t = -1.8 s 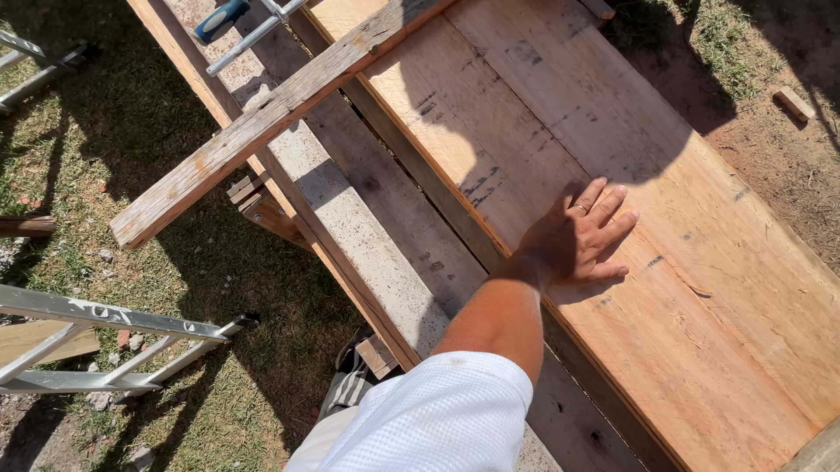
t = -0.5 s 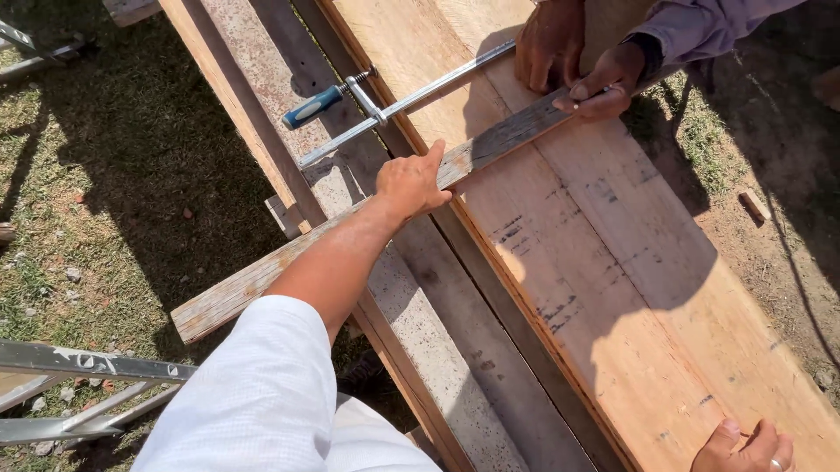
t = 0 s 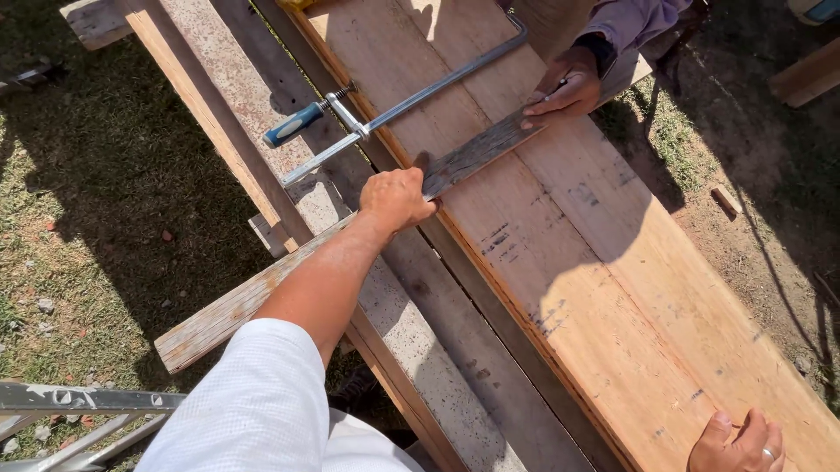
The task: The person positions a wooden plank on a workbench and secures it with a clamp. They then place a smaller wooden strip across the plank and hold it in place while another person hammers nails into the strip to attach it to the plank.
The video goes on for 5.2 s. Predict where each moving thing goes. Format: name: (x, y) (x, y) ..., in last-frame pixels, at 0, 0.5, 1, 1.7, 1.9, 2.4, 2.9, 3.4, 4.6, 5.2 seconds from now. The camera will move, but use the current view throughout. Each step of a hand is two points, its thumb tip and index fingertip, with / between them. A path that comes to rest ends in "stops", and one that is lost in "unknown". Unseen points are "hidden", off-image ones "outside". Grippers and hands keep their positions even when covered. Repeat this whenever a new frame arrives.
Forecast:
left hand: (429, 201)/(412, 188) (432, 202)/(421, 164) (426, 201)/(414, 187) (443, 204)/(411, 177) (442, 203)/(412, 177) (445, 200)/(413, 173) (438, 202)/(413, 174) (440, 200)/(412, 172) (443, 206)/(412, 179) (436, 205)/(410, 183)

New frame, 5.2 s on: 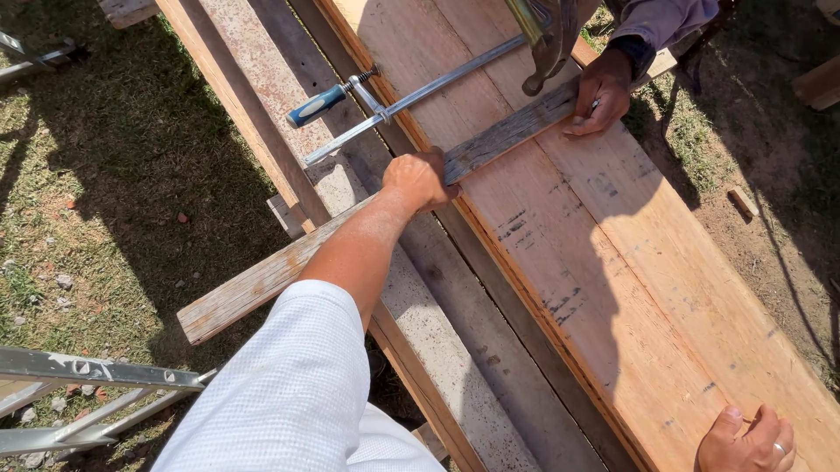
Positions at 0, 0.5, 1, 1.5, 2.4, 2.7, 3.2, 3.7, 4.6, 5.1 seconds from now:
left hand: (456, 194)/(431, 172) (406, 228)/(376, 163) (319, 273)/(308, 231) (322, 275)/(307, 232) (318, 277)/(303, 244) (318, 276)/(303, 241) (322, 277)/(301, 247) (326, 276)/(302, 245) (322, 277)/(302, 244) (321, 276)/(305, 237)

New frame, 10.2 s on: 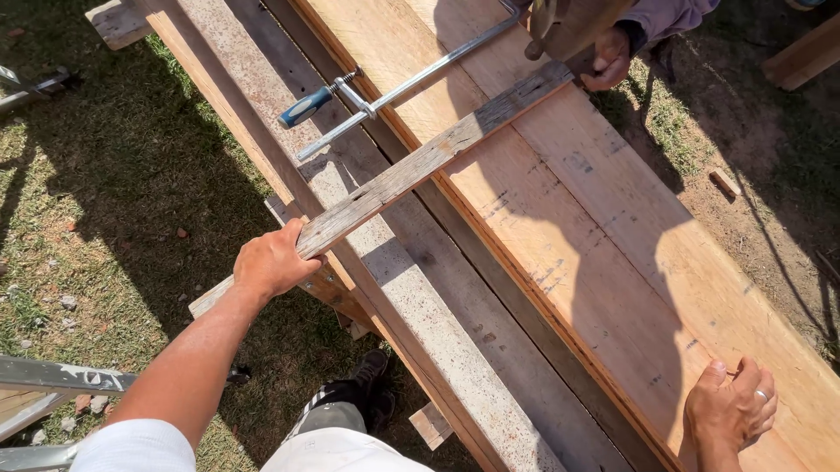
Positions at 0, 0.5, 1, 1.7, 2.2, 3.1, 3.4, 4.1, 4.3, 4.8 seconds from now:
left hand: (316, 259)/(299, 221) (314, 261)/(298, 223) (315, 262)/(293, 240) (314, 262)/(294, 241) (312, 263)/(292, 244) (312, 263)/(291, 245) (310, 263)/(290, 243) (312, 263)/(294, 234) stops

